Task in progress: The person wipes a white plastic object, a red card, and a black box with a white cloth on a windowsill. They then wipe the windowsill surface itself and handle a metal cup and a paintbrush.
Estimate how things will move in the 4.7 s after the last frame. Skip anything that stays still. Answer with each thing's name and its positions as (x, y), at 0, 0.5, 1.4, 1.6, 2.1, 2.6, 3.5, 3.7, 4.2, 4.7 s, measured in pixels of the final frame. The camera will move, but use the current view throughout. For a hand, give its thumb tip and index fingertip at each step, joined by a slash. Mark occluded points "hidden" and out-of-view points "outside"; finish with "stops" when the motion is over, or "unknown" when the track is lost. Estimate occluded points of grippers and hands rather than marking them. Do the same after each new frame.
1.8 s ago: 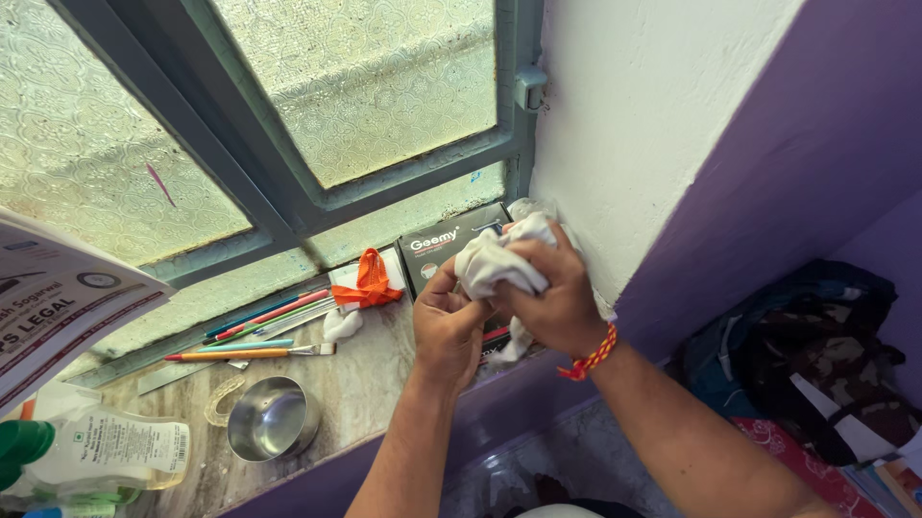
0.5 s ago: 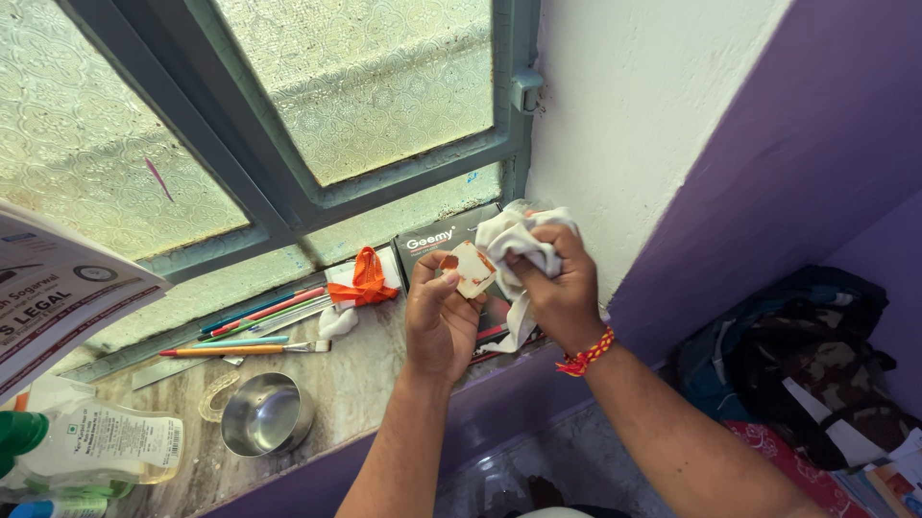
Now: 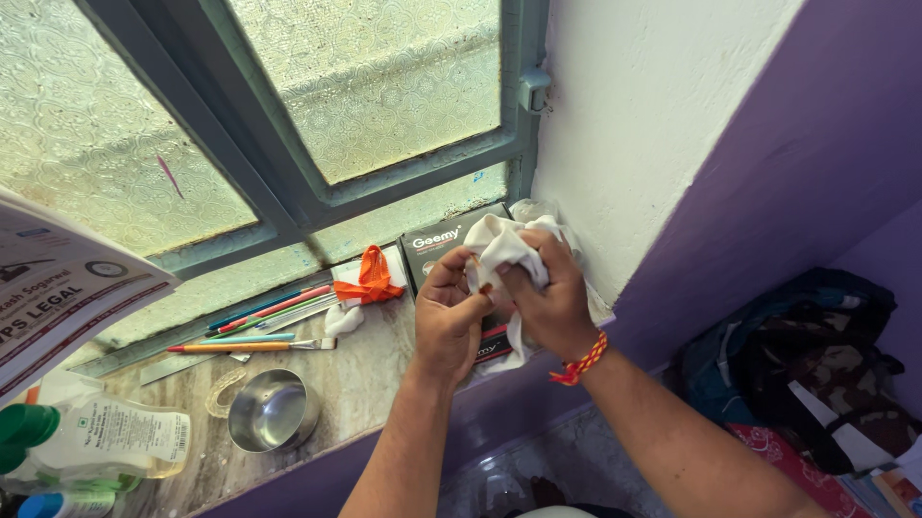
white cloth: (504, 252) (525, 241) (551, 250) (538, 250) (518, 283) (525, 281) (526, 256) (494, 271) (516, 259) (516, 258)
small white plastic cap: (480, 281) (507, 275) (493, 275) (493, 272) (474, 263) (480, 263) (461, 264) (468, 266) (487, 270) (482, 267)
left hand: (490, 297)/(477, 249) (515, 308)/(498, 256) (499, 304)/(493, 249) (499, 300)/(491, 246) (471, 268)/(473, 241) (485, 279)/(475, 239) (469, 276)/(451, 248) (470, 282)/(463, 249) (504, 297)/(484, 243) (496, 288)/(472, 242)
right hand: (500, 263)/(512, 242) (520, 246)/(516, 231) (546, 245)/(567, 227) (528, 266)/(555, 232) (516, 303)/(511, 279) (511, 288)/(522, 270) (519, 270)/(552, 221) (476, 308)/(489, 258) (508, 265)/(513, 238) (507, 267)/(512, 241)

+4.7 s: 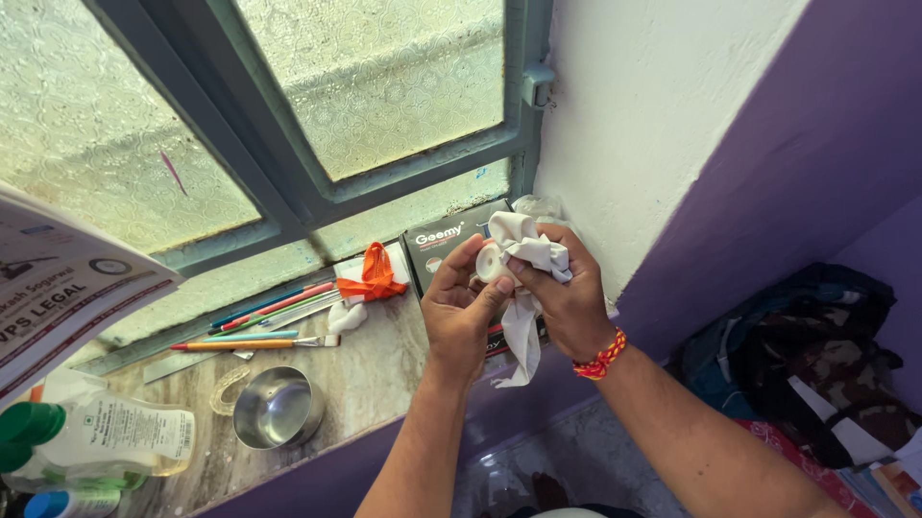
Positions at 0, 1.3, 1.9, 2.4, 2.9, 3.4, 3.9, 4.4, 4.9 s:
white cloth: (526, 253) (550, 257) (526, 281) (513, 288) (519, 284) (533, 278) (532, 274) (503, 285) (516, 294)
small white plastic cap: (491, 262) (485, 262) (483, 272) (472, 274) (469, 268) (471, 275) (469, 272) (458, 270) (468, 272)
left hand: (506, 283)/(481, 237) (502, 276)/(491, 226) (498, 289)/(500, 240) (491, 287)/(492, 251) (483, 286)/(480, 246) (486, 294)/(462, 256) (474, 293)/(475, 252) (465, 292)/(466, 253) (479, 293)/(480, 253)
right hand: (517, 263)/(521, 236) (539, 255)/(546, 232) (506, 280)/(500, 254) (506, 301)/(489, 260) (505, 299)/(498, 278) (526, 276)/(516, 263) (525, 279)/(509, 262) (499, 293)/(484, 265) (494, 289)/(493, 287)

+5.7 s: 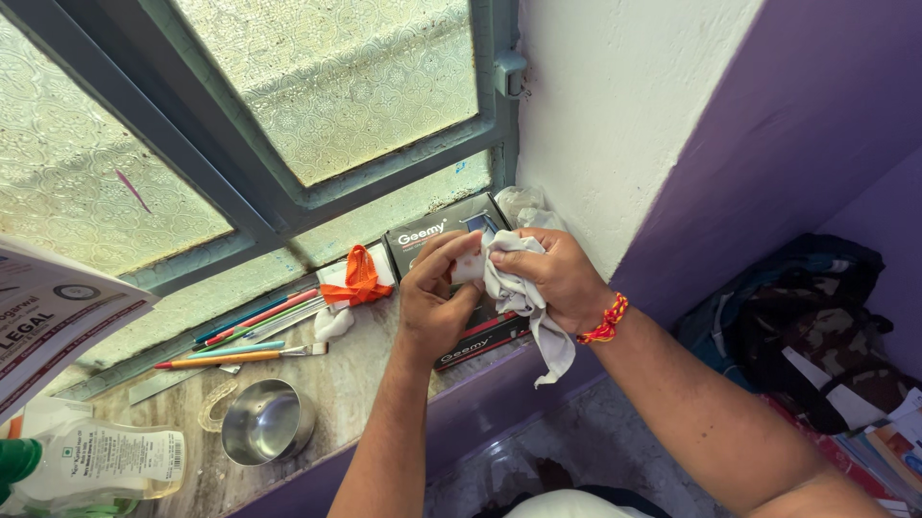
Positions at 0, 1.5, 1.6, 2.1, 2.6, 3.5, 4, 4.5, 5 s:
white cloth: (514, 285) (512, 245) (517, 242) (503, 240) (501, 254) (509, 246) (517, 245) (532, 241) (498, 262)
small white plastic cap: (467, 268) (450, 256) (451, 256) (462, 254) (467, 263) (469, 254) (473, 256) (484, 256) (471, 262)
left hand: (478, 286)/(479, 234) (475, 270)/(449, 231) (471, 274)/(452, 230) (487, 276)/(461, 231) (488, 280)/(473, 239) (487, 272)/(468, 229) (495, 277)/(473, 226) (506, 275)/(478, 238) (497, 280)/(486, 244)
right hand: (496, 255)/(486, 256) (502, 235)/(499, 224) (532, 213)/(513, 207) (514, 230)/(500, 205) (483, 278)/(478, 234) (490, 255)/(483, 230) (495, 254)/(488, 230) (540, 221)/(536, 202) (479, 276)/(480, 242)

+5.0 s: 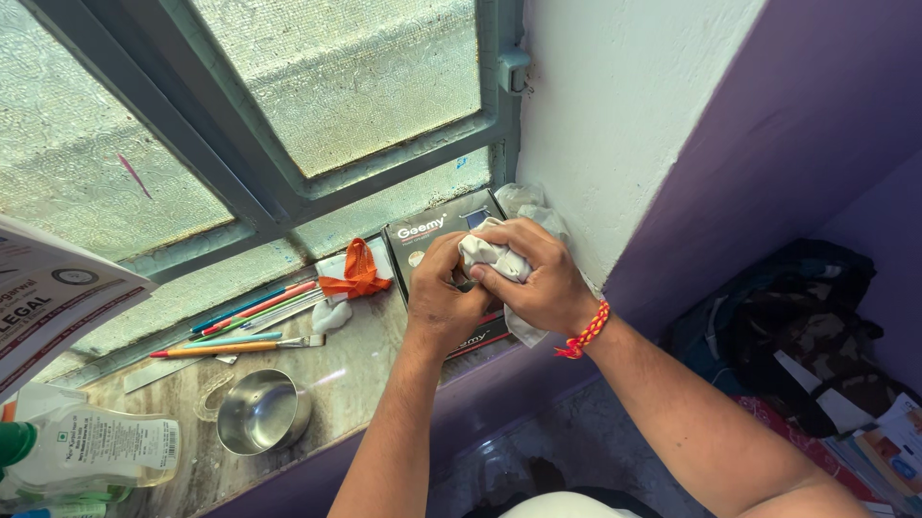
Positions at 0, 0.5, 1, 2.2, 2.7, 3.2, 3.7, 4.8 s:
white cloth: (496, 259) (513, 241) (523, 233) (476, 213) (469, 213) (495, 243) (515, 255) (657, 343)
small white plastic cap: (468, 259) (492, 270) (500, 265) (479, 271) (474, 275) (507, 292) (590, 377) outside
left hand: (494, 278)/(484, 241) (500, 286)/(493, 242) (515, 278)/(491, 241) (511, 273)/(476, 241) (495, 276)/(474, 234) (513, 291)/(475, 245) (512, 291)/(495, 236) (644, 364)/(665, 321)
right hand: (476, 273)/(478, 239) (493, 237)/(496, 234) (506, 227)/(501, 220) (508, 227)/(504, 218) (475, 270)/(480, 234) (560, 249)/(539, 251) (664, 288)/(617, 259) outside

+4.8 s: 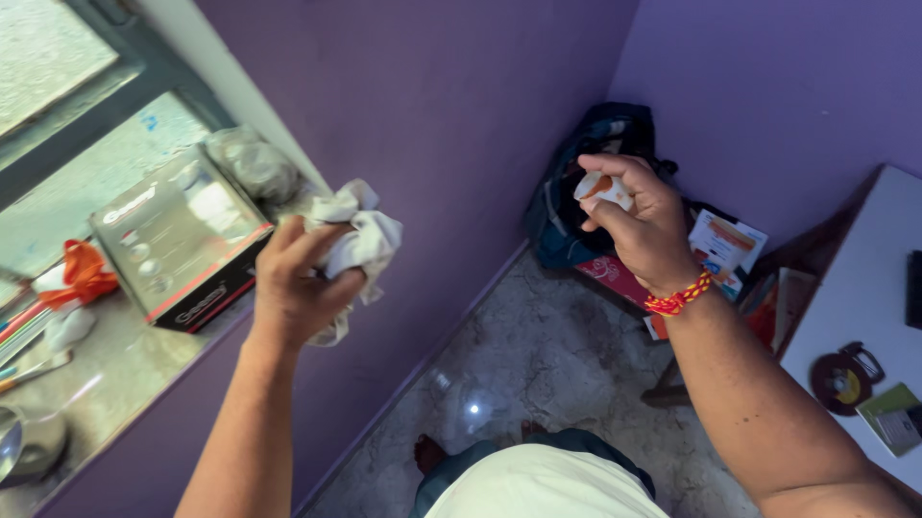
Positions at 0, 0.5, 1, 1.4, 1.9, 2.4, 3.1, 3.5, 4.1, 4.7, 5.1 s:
white cloth: (353, 245) (518, 245) (587, 253) (623, 259) (624, 261) (593, 271) (546, 259) (486, 269) (332, 305) (197, 299) (208, 284)
small white plastic cap: (604, 193) (778, 227) (879, 342) (917, 386) (859, 394) (833, 385) (847, 392) (847, 392) hidden hidden hidden
red card with orange lanyard: (75, 276) (75, 276) (75, 276) (75, 276) (75, 276) (75, 276) (75, 276) (75, 276) (75, 276) (75, 276) (99, 290)
left hand: (353, 270)/(347, 221) (507, 279)/(519, 231) (572, 283)/(591, 238) (604, 291)/(624, 247) (607, 293)/(625, 249) (573, 300)/(588, 256) (531, 290)/(543, 244) (476, 298)/(477, 256) (336, 321)/(348, 291) (83, 318)/(53, 302) (96, 320)/(76, 271)
right hand: (591, 199)/(579, 164) (748, 232)/(773, 215) (858, 353)/(888, 334) (893, 395)/outside (842, 401)/(873, 392) (812, 390)/(848, 377) (737, 307)/(736, 299) (583, 293)/(585, 265) (352, 337)/(295, 278) (212, 322)/(172, 272) (220, 307)/(191, 252)

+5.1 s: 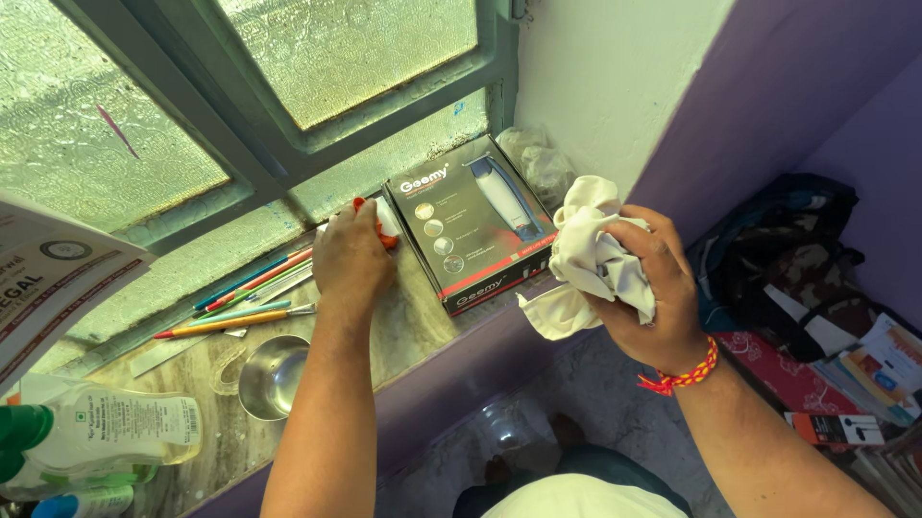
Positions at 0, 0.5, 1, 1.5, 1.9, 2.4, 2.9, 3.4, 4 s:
white cloth: (594, 256) (651, 211) (574, 240) (557, 221) (548, 236) (518, 258) (593, 130) (489, 210) (511, 230)
red card with orange lanyard: (375, 223) (344, 180) (457, 169) (476, 175) (481, 187) (451, 192) (438, 205) (426, 186) (432, 205)
left hand: (375, 249)/(371, 202) (333, 200)/(334, 179) (467, 185)/(420, 156) (473, 188)/(464, 171) (472, 199)/(458, 197) (422, 187)/(433, 192) (400, 195)/(407, 182) (431, 200)/(420, 169) (427, 209)/(409, 184)
right hand: (578, 279)/(608, 225) (630, 241)/(669, 178) (571, 268)/(558, 200) (561, 234)/(538, 189) (557, 275)/(543, 219) (543, 280)/(499, 234) (592, 153)/(635, 77) (500, 262)/(478, 211) (530, 250)/(518, 232)

